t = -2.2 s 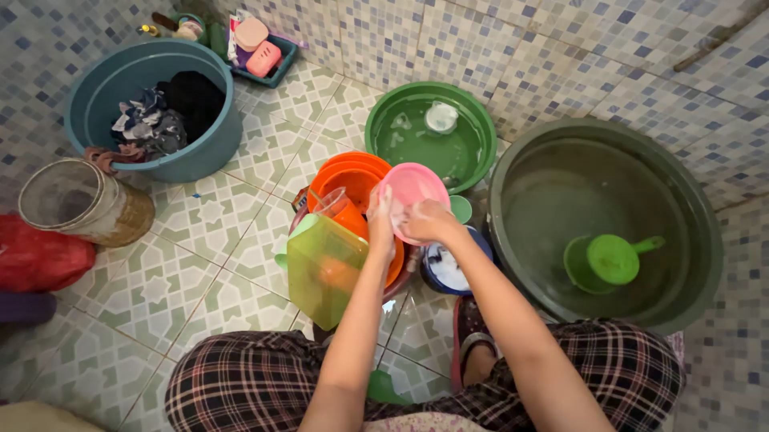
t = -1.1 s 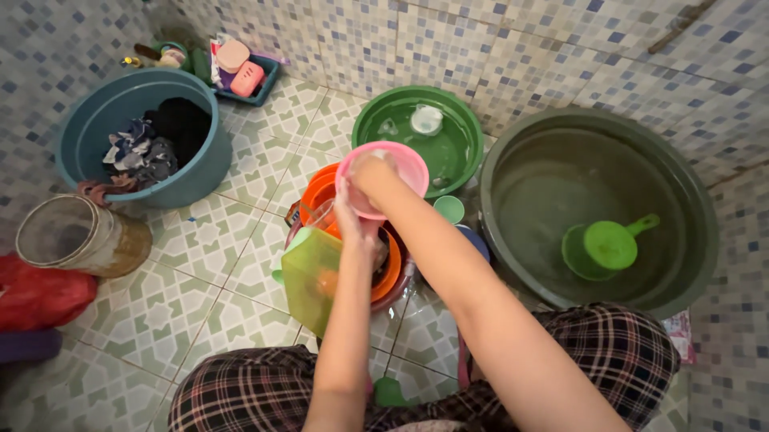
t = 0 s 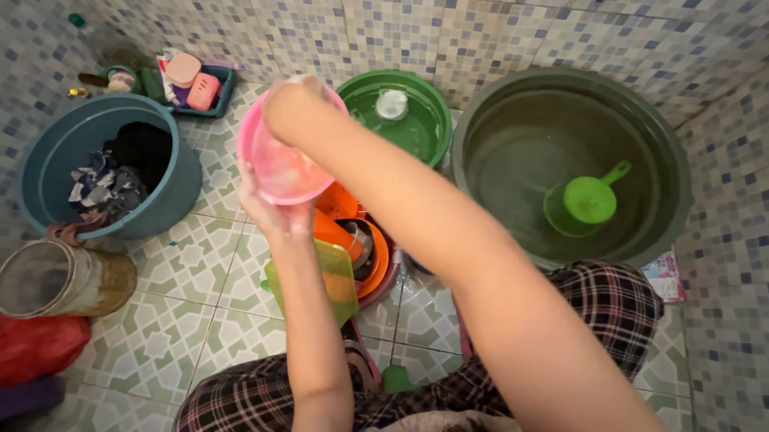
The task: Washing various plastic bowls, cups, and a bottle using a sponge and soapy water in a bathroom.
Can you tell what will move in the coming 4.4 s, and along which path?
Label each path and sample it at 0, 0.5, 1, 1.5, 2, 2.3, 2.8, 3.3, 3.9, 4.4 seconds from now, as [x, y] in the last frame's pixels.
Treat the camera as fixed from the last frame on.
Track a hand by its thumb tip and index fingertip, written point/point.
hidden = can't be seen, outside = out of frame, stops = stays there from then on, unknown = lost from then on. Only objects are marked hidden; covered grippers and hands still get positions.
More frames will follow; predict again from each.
pink plastic bowl: [291, 144] [334, 158] [364, 173] [376, 182] [382, 187] [395, 191] [370, 193] [360, 204] [364, 184] [403, 181]
soapy yellow sponge: [335, 158] [335, 158] [342, 190] [398, 163] [358, 199] [363, 163] [364, 209] [356, 192] [368, 190] [420, 135]
left hand: [241, 161]/[262, 135] [287, 166]/[300, 153] [322, 174]/[334, 171] [342, 180]/[344, 167] [336, 185]/[355, 176] [359, 189]/[358, 171] [336, 189]/[338, 178] [316, 188]/[341, 178] [354, 195]/[358, 179] [410, 213]/[410, 194]
right hand: [359, 161]/[356, 146] [343, 156]/[340, 138] [344, 198]/[342, 180] [363, 172]/[359, 160] [368, 208]/[355, 193] [366, 177]/[368, 151] [369, 221]/[368, 204] [352, 208]/[343, 188] [364, 188]/[365, 166] [416, 140]/[420, 131]

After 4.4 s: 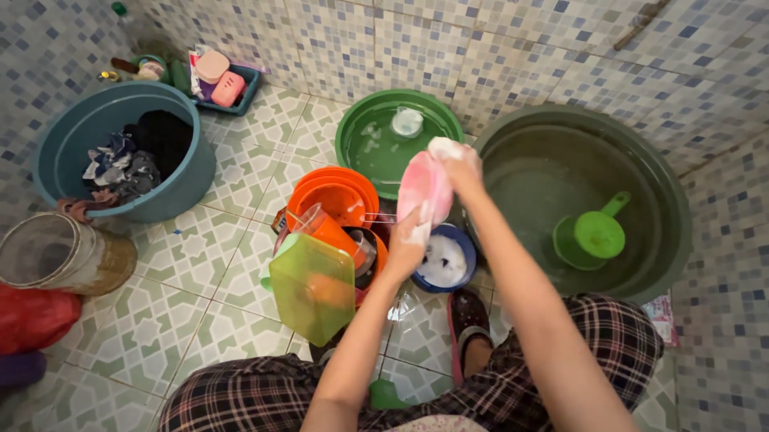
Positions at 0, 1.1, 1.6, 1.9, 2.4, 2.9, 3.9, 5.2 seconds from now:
pink plastic bowl: [424, 192] [431, 201] [401, 204] [439, 201] [432, 206] [402, 180] [397, 196] [404, 212]
soapy yellow sponge: [445, 150] [442, 158] [400, 177] [449, 160] [428, 157] [388, 195] [377, 215] [395, 185]
left hand: [428, 224]/[430, 205] [424, 223]/[424, 209] [389, 201]/[397, 193] [417, 219]/[424, 206] [426, 216]/[427, 206] [384, 198]/[388, 184] [357, 197]/[369, 196] [380, 200]/[384, 196]
right hand: [441, 154]/[444, 145] [437, 158]/[433, 155] [390, 184]/[393, 162] [443, 154]/[433, 158] [417, 163]/[414, 162] [380, 198]/[370, 176] [374, 227]/[369, 207] [389, 197]/[384, 175]

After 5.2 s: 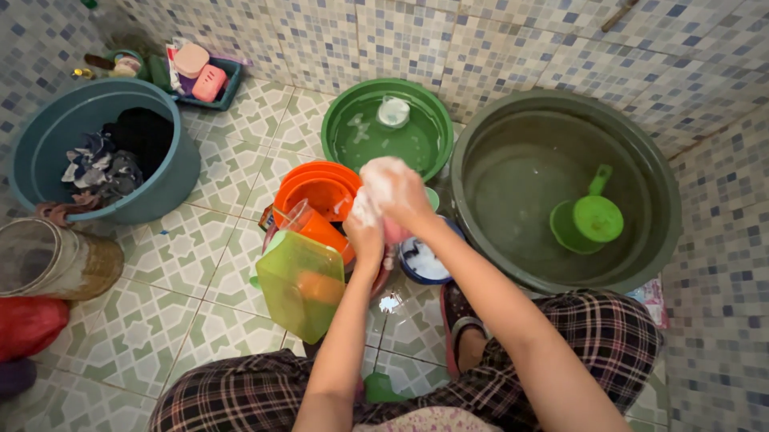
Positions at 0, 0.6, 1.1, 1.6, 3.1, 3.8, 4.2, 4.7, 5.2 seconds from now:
pink plastic bowl: [392, 210] [370, 191] [381, 198] [359, 189] [352, 198] [342, 197] [359, 200] [350, 193] [371, 215]
soapy yellow sponge: [380, 182] [363, 203] [393, 178] [380, 206] [358, 209] [371, 207] [381, 191] [365, 214] [370, 198]
left hand: [366, 198]/[370, 194] [344, 203]/[345, 198] [361, 199]/[367, 210] [323, 204]/[339, 187] [309, 204]/[321, 193] [297, 204]/[314, 192] [317, 199]/[334, 189] [302, 204]/[329, 207] [341, 203]/[347, 204]
right hand: [374, 196]/[369, 173] [358, 205]/[354, 191] [376, 182]/[374, 173] [375, 221]/[365, 214] [363, 213]/[351, 201] [366, 214]/[361, 200] [377, 194]/[376, 178] [360, 220]/[354, 206] [365, 202]/[363, 191]

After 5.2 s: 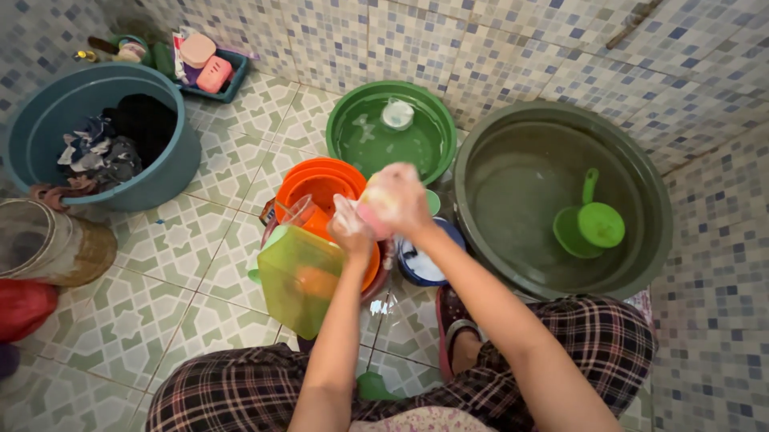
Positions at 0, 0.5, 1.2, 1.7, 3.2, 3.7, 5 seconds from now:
pink plastic bowl: [375, 214] [381, 191] [375, 207] [384, 212] [375, 194] [379, 209] [421, 194]
soapy yellow sponge: [377, 196] [359, 211] [372, 195] [388, 176] [366, 190] [381, 183] hidden
left hand: [346, 200]/[352, 201] [343, 197]/[358, 208] [350, 192]/[360, 206] [356, 187]/[364, 208] [356, 193]/[363, 199] [353, 186]/[361, 206] [427, 182]/[413, 184]
right hand: [373, 199]/[371, 189] [356, 211]/[355, 201] [364, 199]/[363, 195] [385, 181]/[391, 176] [355, 194]/[362, 180] [374, 182]/[372, 163] [416, 202]/[419, 191]

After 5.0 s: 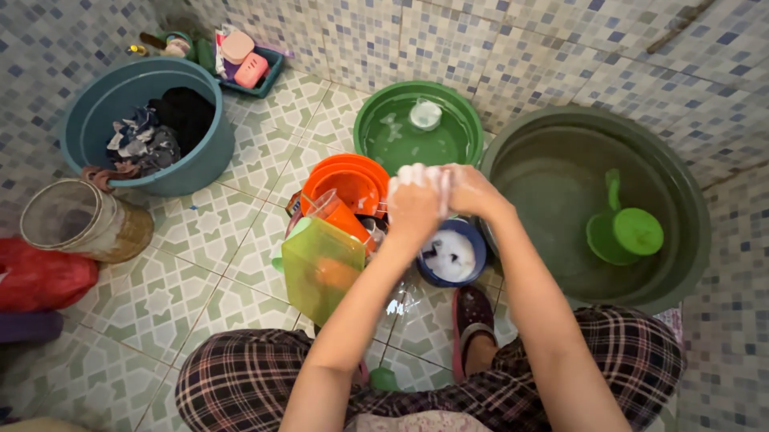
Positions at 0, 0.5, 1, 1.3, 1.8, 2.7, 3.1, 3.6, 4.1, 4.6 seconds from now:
pink plastic bowl: [442, 192] [433, 199] [428, 201] [424, 188] [416, 174] [412, 187] [392, 182] [401, 187] [408, 192] [384, 189]
soapy yellow sponge: hidden [465, 189] [511, 297] [439, 169] [402, 178] [439, 147] [430, 169] [396, 193] [444, 155] [392, 197]
left hand: [448, 180]/[435, 181] [424, 182]/[414, 190] [421, 182]/[411, 195] [404, 168]/[401, 184] [383, 183]/[386, 180] [364, 183]/[378, 191] [350, 185]/[364, 173] [386, 191]/[391, 180] [362, 169]/[383, 174] [343, 190]/[359, 181]
right hand: [436, 200]/[440, 190] [465, 192]/[456, 160] [505, 272]/[511, 243] [437, 182]/[437, 151] [394, 188]/[391, 157] [437, 151]/[428, 140] [432, 176]/[428, 155] [391, 195]/[389, 175] [451, 150]/[434, 147] [390, 209]/[388, 184]

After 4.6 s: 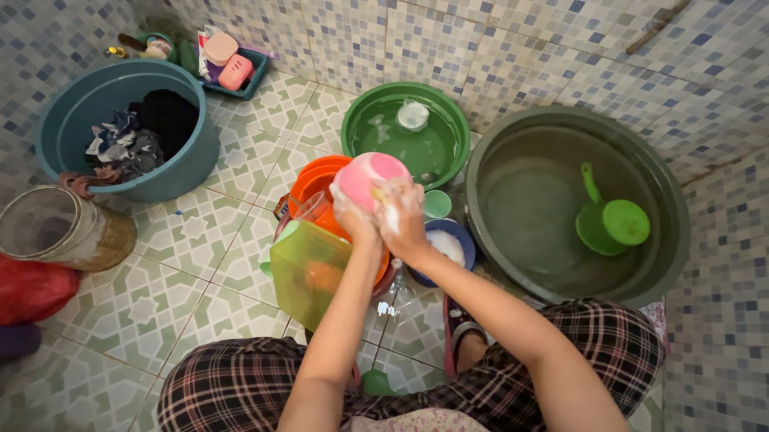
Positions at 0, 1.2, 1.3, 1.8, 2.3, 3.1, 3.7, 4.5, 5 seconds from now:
pink plastic bowl: [373, 186] [373, 177] [380, 186] [378, 191] [378, 188] [407, 175] [398, 186] [401, 190] [421, 198]
soapy yellow sponge: [381, 194] [377, 191] [398, 165] [410, 166] [367, 224] [440, 143] [391, 196] [392, 209] [416, 158]
left hand: [332, 188]/[348, 179] [347, 180]/[356, 183] [363, 182]/[368, 183] [344, 177]/[364, 180] [331, 185]/[351, 182] [355, 174]/[365, 182] [368, 180]/[373, 166] [373, 179]/[376, 171] [402, 198]/[400, 176]
right hand: [379, 206]/[376, 181] [373, 201]/[376, 176] [391, 168]/[402, 153] [404, 168]/[416, 162] [367, 228]/[364, 213] [426, 150]/[432, 141] [388, 198]/[393, 187] [398, 209]/[399, 196] [413, 168]/[419, 152]

